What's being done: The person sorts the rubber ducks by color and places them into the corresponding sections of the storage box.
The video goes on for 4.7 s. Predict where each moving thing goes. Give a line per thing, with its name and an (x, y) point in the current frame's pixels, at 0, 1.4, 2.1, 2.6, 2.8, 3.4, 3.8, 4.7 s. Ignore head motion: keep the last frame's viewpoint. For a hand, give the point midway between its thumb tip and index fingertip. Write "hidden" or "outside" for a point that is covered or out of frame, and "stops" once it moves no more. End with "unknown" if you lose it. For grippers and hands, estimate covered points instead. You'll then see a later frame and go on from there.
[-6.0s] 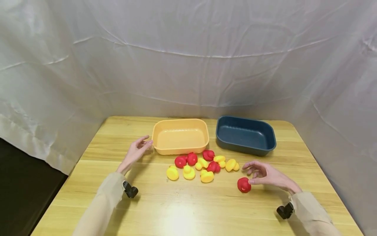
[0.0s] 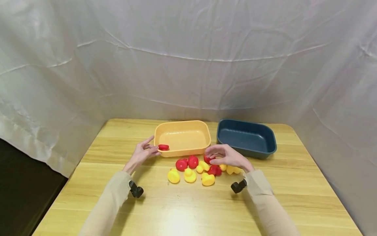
red rubber duck: (215, 170) (215, 170) (213, 170) (215, 170) (215, 169) (214, 164) (212, 157) (202, 140)
right hand: (208, 158) (212, 170) (211, 172) (213, 172) (213, 171) (213, 164) (211, 158) (201, 142)

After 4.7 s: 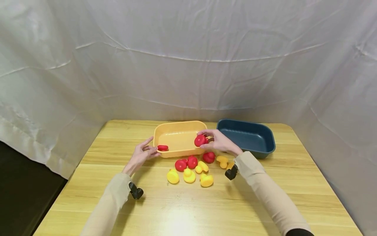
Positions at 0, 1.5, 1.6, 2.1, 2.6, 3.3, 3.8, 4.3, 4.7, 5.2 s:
red rubber duck: (201, 140) (176, 146) stops
right hand: (199, 142) (187, 140) (188, 140) (195, 144) (204, 150) (212, 155) (211, 157) stops

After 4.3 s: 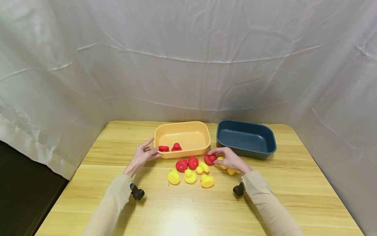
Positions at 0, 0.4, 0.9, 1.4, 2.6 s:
red rubber duck: (210, 159) (210, 160) (209, 159) (209, 157) (204, 145)
right hand: (212, 159) (212, 160) (211, 159) (211, 157) (206, 145)

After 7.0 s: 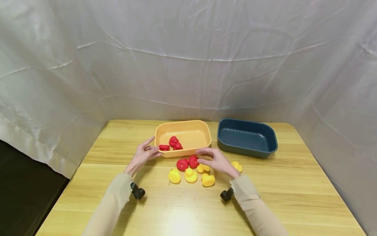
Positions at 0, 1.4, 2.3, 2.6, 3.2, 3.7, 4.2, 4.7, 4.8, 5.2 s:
red rubber duck: (194, 162) (195, 164) (195, 164) (194, 165) (195, 164) (196, 163) (197, 157) (197, 145) (197, 143) (196, 137)
right hand: (197, 157) (196, 162) (194, 162) (194, 162) (195, 162) (196, 162) (197, 156) (198, 145) (198, 143) (196, 136)

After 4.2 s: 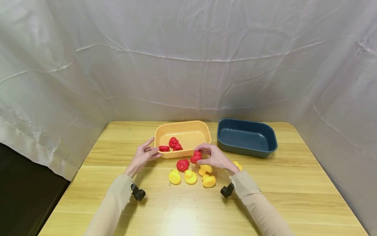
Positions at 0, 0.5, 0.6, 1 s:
red rubber duck: (196, 157) (197, 146) (197, 144) (196, 137)
right hand: (196, 157) (197, 145) (197, 143) (196, 136)

